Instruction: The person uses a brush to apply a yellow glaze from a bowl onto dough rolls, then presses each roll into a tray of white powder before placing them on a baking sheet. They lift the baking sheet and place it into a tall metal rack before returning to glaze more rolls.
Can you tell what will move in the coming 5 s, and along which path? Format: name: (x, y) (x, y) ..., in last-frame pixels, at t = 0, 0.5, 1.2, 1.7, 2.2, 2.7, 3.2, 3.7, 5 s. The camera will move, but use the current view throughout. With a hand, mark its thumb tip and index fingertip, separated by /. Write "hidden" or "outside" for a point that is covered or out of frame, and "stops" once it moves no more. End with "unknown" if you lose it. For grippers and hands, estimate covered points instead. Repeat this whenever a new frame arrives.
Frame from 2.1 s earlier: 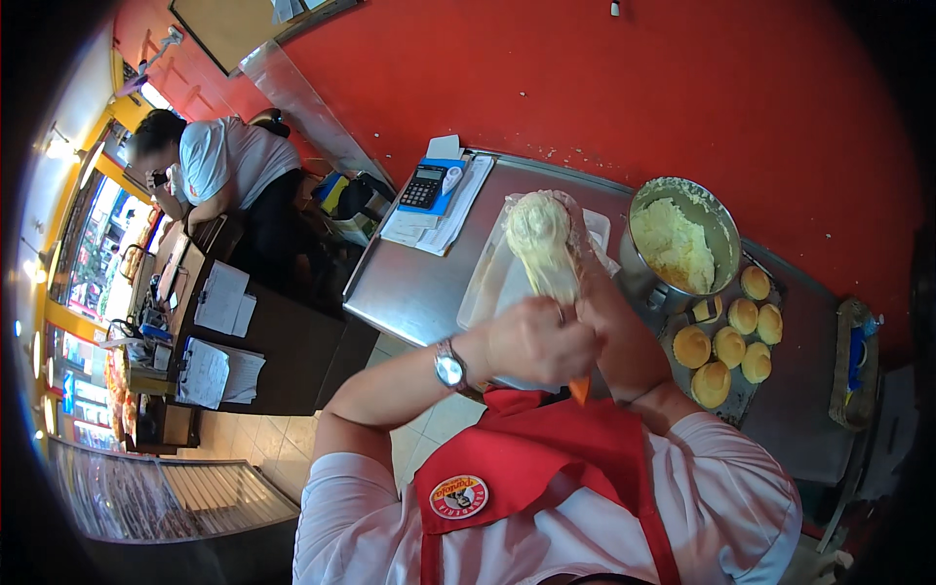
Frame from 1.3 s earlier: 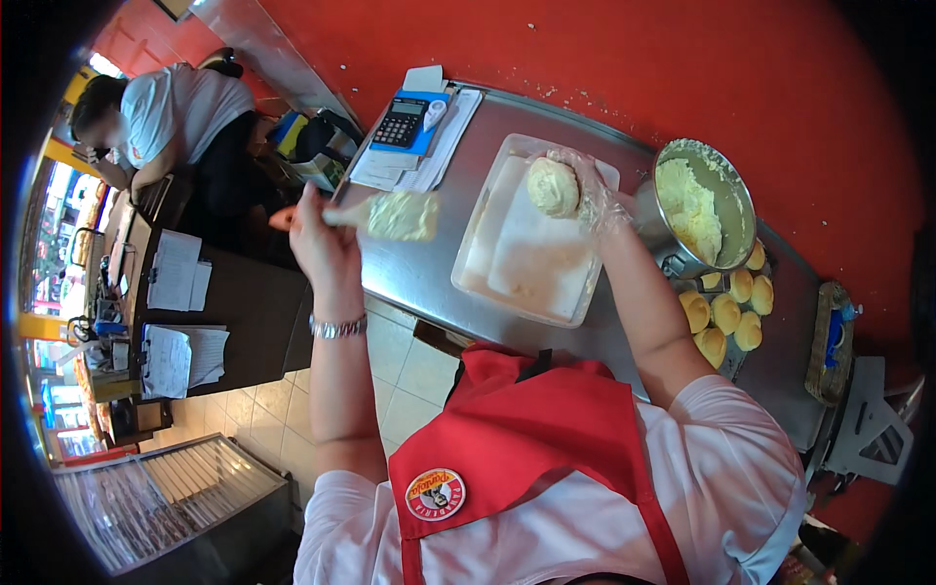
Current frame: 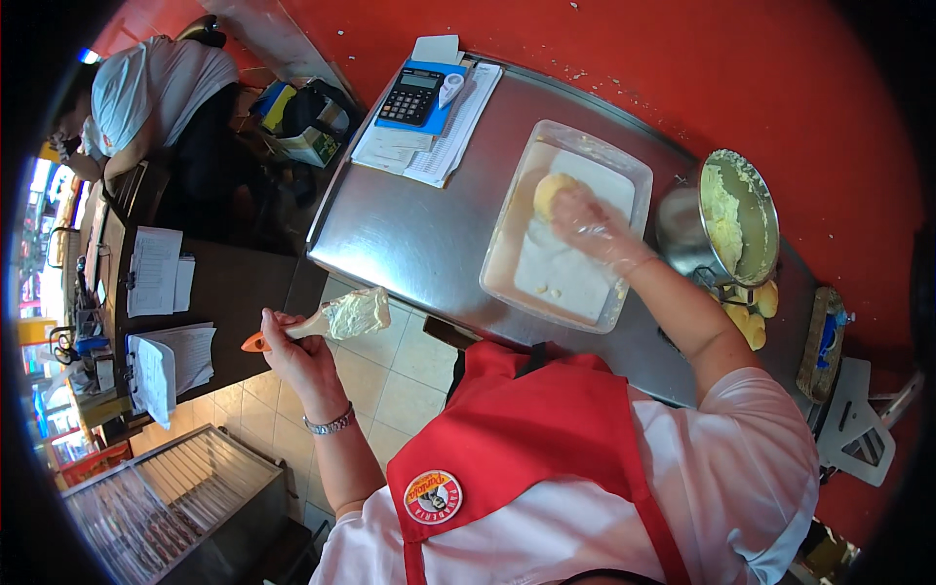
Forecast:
orange-handled spatula: (323, 322) (329, 326) (363, 251) (520, 197) (534, 202) (586, 213) (751, 199) (710, 223) (806, 384)
round golden bun: (556, 197) (558, 217) (666, 302) (744, 372) (734, 376) stops
round golden bun: (718, 350) (718, 350) (718, 350) (718, 350) (718, 350) (719, 348) (796, 395) (806, 361) (802, 303)
left hand: (262, 314)/(281, 323) (268, 319)/(288, 328) (289, 229)/(310, 242) (476, 140)/(488, 159) (497, 141)/(508, 163) (551, 157)/(560, 182) (760, 175)/(753, 183) (712, 219)/(716, 216) (800, 401)/(797, 396)
right hand: (560, 215)/(555, 192) (569, 202)/(569, 208) (672, 293)/(662, 283) (737, 383)/(739, 371) (716, 393)/(713, 389) (711, 349)/(704, 352) (801, 410)/(795, 378) (814, 372)/(802, 335) (811, 302)/(803, 270)

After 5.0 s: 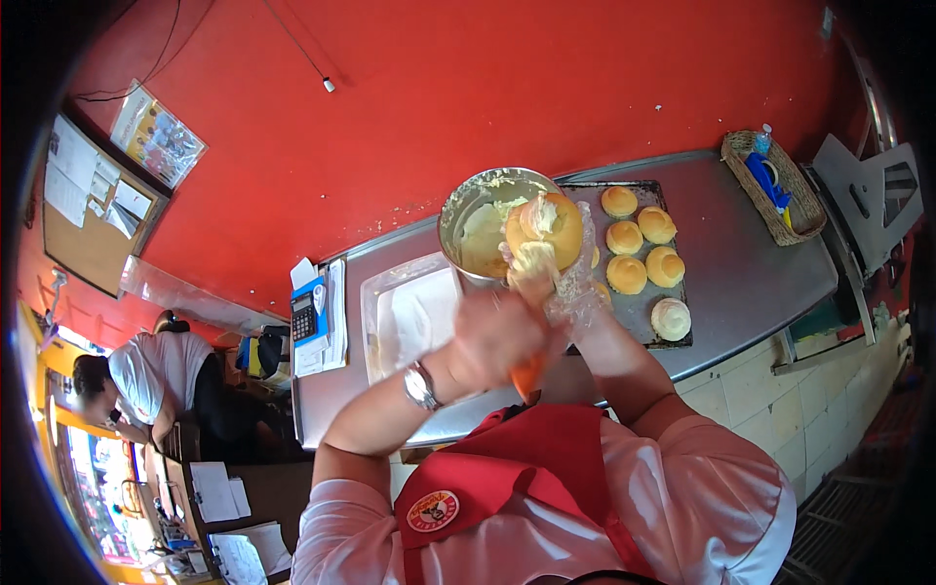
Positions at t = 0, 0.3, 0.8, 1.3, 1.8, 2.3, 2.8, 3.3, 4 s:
orange-handled spatula: (529, 304) (409, 204) (350, 262) (309, 336) (296, 353) (329, 366) (389, 360) (389, 363) (295, 291)
round golden bun: (544, 231) (523, 244) (448, 248) (365, 286) (341, 305) (341, 305) (355, 300) (367, 305) (372, 328)
left hand: (553, 321)/(525, 325) (372, 165)/(378, 189) (318, 243)/(326, 260) (299, 319)/(307, 336) (278, 347)/(286, 361) (319, 353)/(321, 371) (357, 343)/(358, 357) (371, 339)/(363, 352) (284, 261)/(290, 276)
right hand: (582, 210)/(535, 205) (562, 212)/(516, 203) (475, 212)/(438, 219) (378, 253)/(350, 266) (356, 271)/(330, 286) (361, 267)/(334, 281) (368, 263)/(339, 282) (365, 268)/(355, 280) (363, 289)/(351, 292)

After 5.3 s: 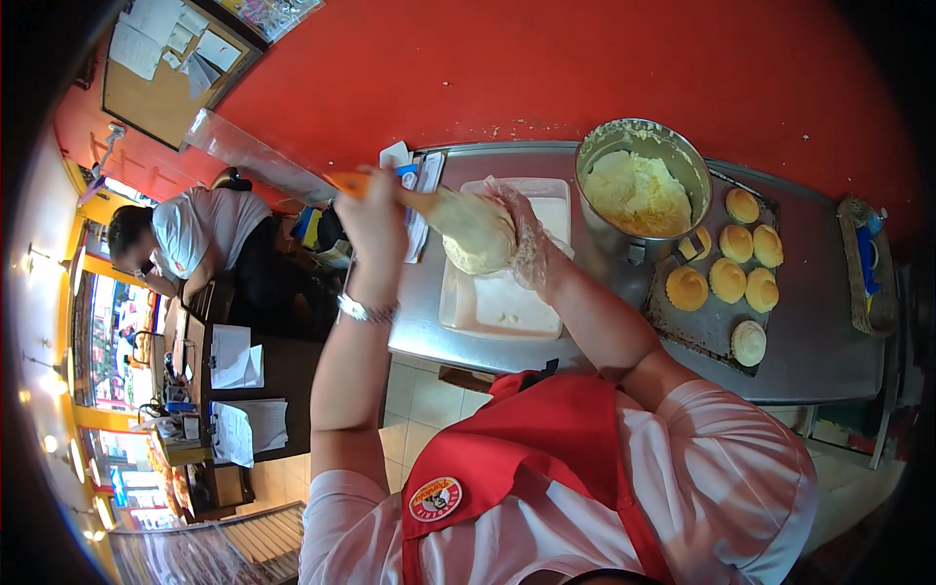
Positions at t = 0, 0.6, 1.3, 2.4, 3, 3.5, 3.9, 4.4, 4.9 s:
orange-handled spatula: (421, 202) (386, 226) (467, 313) (505, 270) (418, 191) (415, 196) (414, 200) (557, 123) (630, 192)
round golden bun: (480, 237) (479, 225) (479, 227) (492, 225) (499, 220) (519, 212) (527, 207) (688, 210) (783, 267)
left hand: (396, 183)/(391, 202) (345, 215)/(359, 231) (499, 324)/(477, 342) (502, 246)/(502, 245) (388, 167)/(387, 180) (371, 178)/(380, 194) (369, 176)/(381, 199) (544, 101)/(537, 115) (626, 201)/(621, 190)
right hand: (491, 186)/(461, 210) (501, 178)/(465, 190) (500, 187)/(477, 196) (496, 185)/(482, 201) (518, 169)/(489, 183) (533, 168)/(507, 178) (550, 171)/(521, 177) (735, 197)/(692, 172) (794, 249)/(774, 228)

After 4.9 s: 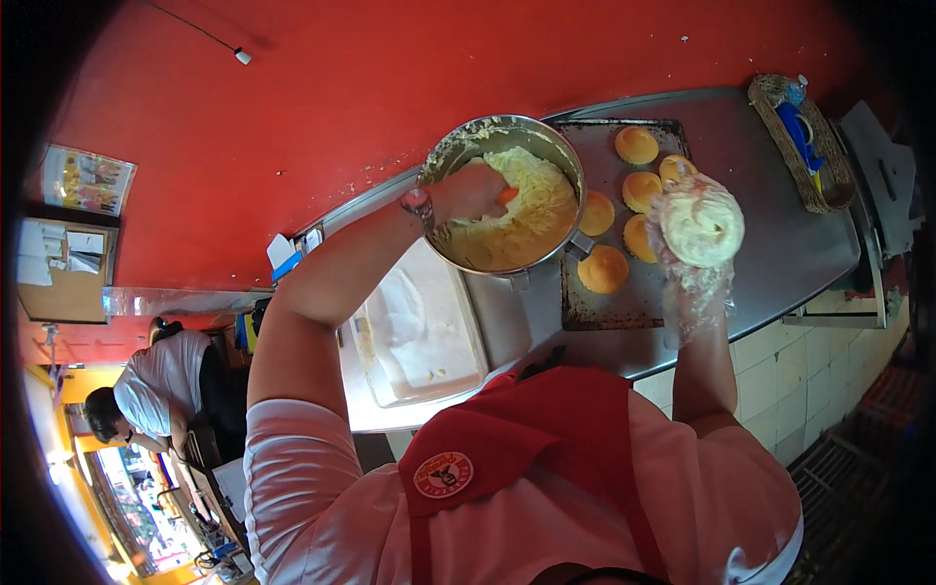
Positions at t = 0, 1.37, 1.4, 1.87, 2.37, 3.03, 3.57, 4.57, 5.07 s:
orange-handled spatula: (500, 199) (377, 241) (402, 273) (376, 314) (458, 407) (323, 430) (269, 403) (264, 398) (291, 465)
round golden bun: (702, 225) (538, 228) (538, 224) (508, 236) (469, 249) (389, 323) (353, 333) (343, 351) (401, 327)
left hand: (499, 211)/(491, 200) (353, 208)/(363, 236) (389, 250)/(393, 273) (333, 297)/(353, 313) (463, 380)/(456, 384) (327, 420)/(325, 426) (243, 405)/(252, 412) (226, 399)/(244, 406) (257, 476)/(272, 477)
right hand: (711, 200)/(677, 181) (530, 197)/(508, 175) (531, 197)/(508, 173) (508, 195)/(468, 186) (468, 201)/(440, 203) (365, 270)/(348, 293) (327, 318)/(315, 329) (322, 309)/(313, 328) (386, 314)/(380, 302)

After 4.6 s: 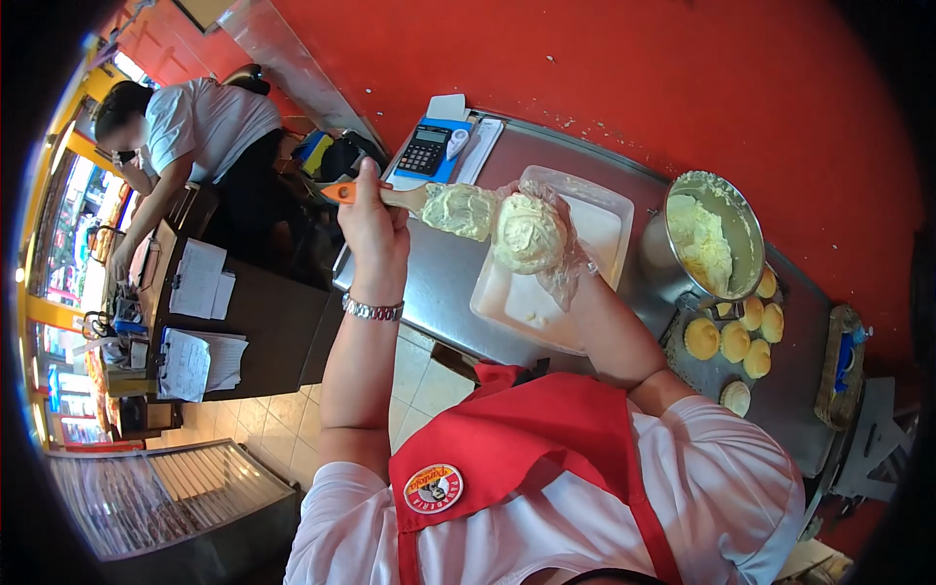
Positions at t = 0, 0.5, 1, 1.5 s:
orange-handled spatula: (414, 202) (341, 294) (324, 324) (312, 331)
round golden bun: (528, 234) (536, 257) (528, 246) (526, 242)
left hand: (364, 164)/(378, 188) (285, 276)/(304, 290) (271, 315)/(290, 326) (265, 324)/(281, 336)
right hand: (551, 186)/(518, 191) (536, 237)/(534, 223) (528, 245)/(532, 243) (532, 250)/(529, 237)

